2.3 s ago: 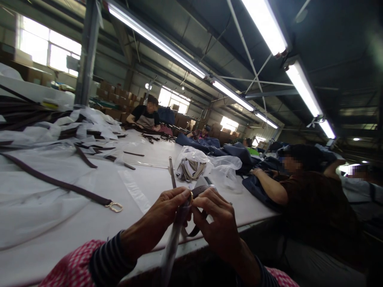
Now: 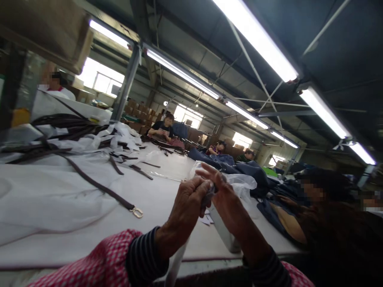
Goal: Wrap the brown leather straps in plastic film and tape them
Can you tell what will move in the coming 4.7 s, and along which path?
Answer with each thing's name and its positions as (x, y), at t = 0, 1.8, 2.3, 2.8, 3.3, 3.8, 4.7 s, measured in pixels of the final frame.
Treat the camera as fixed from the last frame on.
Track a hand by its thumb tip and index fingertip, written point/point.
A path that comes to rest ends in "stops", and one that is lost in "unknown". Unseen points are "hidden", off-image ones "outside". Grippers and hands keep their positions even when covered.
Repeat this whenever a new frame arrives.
brown leather strap in plastic sleeve: (189, 231) (269, 196) (273, 179) (247, 192) (245, 198) (245, 203) (254, 216)
left hand: (211, 181)/(209, 195) (264, 195)/(251, 207) (299, 155)/(296, 168) (282, 123)/(284, 132) (277, 133)/(279, 141) (282, 139)/(278, 146) (276, 165)/(266, 165)

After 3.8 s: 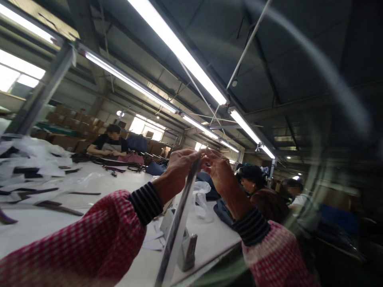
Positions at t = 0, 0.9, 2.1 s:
brown leather strap in plastic sleeve: (180, 215) (187, 226) (188, 232)
left hand: (206, 151)/(203, 157) (202, 173)/(197, 174) (181, 199)/(170, 196)
right hand: (204, 149)/(204, 154) (192, 197)/(188, 206) (190, 219)/(186, 239)

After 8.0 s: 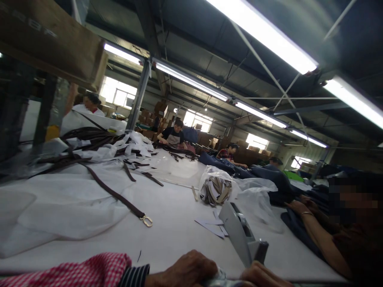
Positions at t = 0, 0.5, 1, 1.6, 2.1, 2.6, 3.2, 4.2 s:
brown leather strap in plastic sleeve: (224, 281) (218, 243) (208, 224) (200, 223) (181, 241) (180, 243) (180, 227) (179, 212)
left hand: outside (218, 221)/(224, 256) (205, 198)/(199, 232) (196, 198)/(201, 212) (173, 255)/(178, 255) (175, 253)/(181, 257) (178, 240)/(184, 240) (183, 201)/(185, 211)

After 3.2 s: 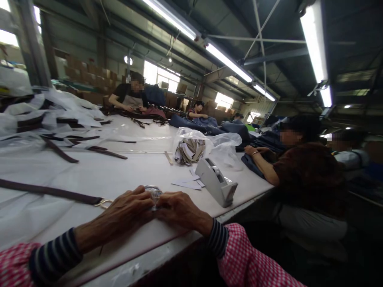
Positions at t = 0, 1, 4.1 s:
brown leather strap in plastic sleeve: (153, 198) (147, 185) (163, 211)
small paper band: hidden (180, 197) (168, 212)
left hand: (152, 211)/(159, 208) (149, 173)/(155, 182) (164, 218)/(158, 222)
right hand: (156, 213)/(155, 208) (181, 195)/(187, 202) (168, 209)/(168, 211)

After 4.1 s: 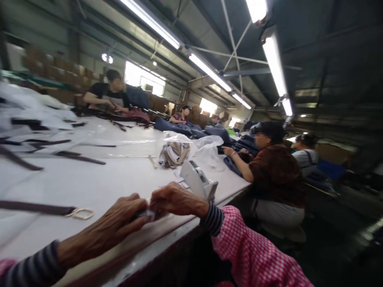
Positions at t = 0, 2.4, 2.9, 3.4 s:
brown leather strap in plastic sleeve: (145, 214) hidden (166, 173) (165, 171)
small paper band: (150, 214) hidden (167, 169) (169, 169)
piece of clear tape: hidden hidden (217, 191) (198, 180)
right hand: (150, 211)/(150, 213) (213, 180)/(216, 182) (217, 188)/(219, 192) (201, 184)/(206, 190)

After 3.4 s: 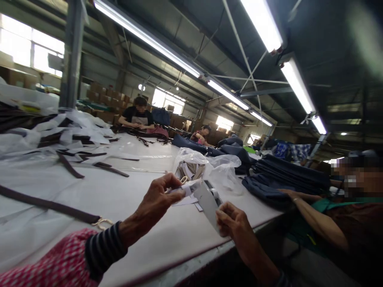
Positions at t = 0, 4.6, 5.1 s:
empty clear plastic sleeve: hidden (102, 155) (88, 171)
left hand: (187, 191)/(182, 192) (98, 154)/(94, 151) (71, 171)/(63, 175)

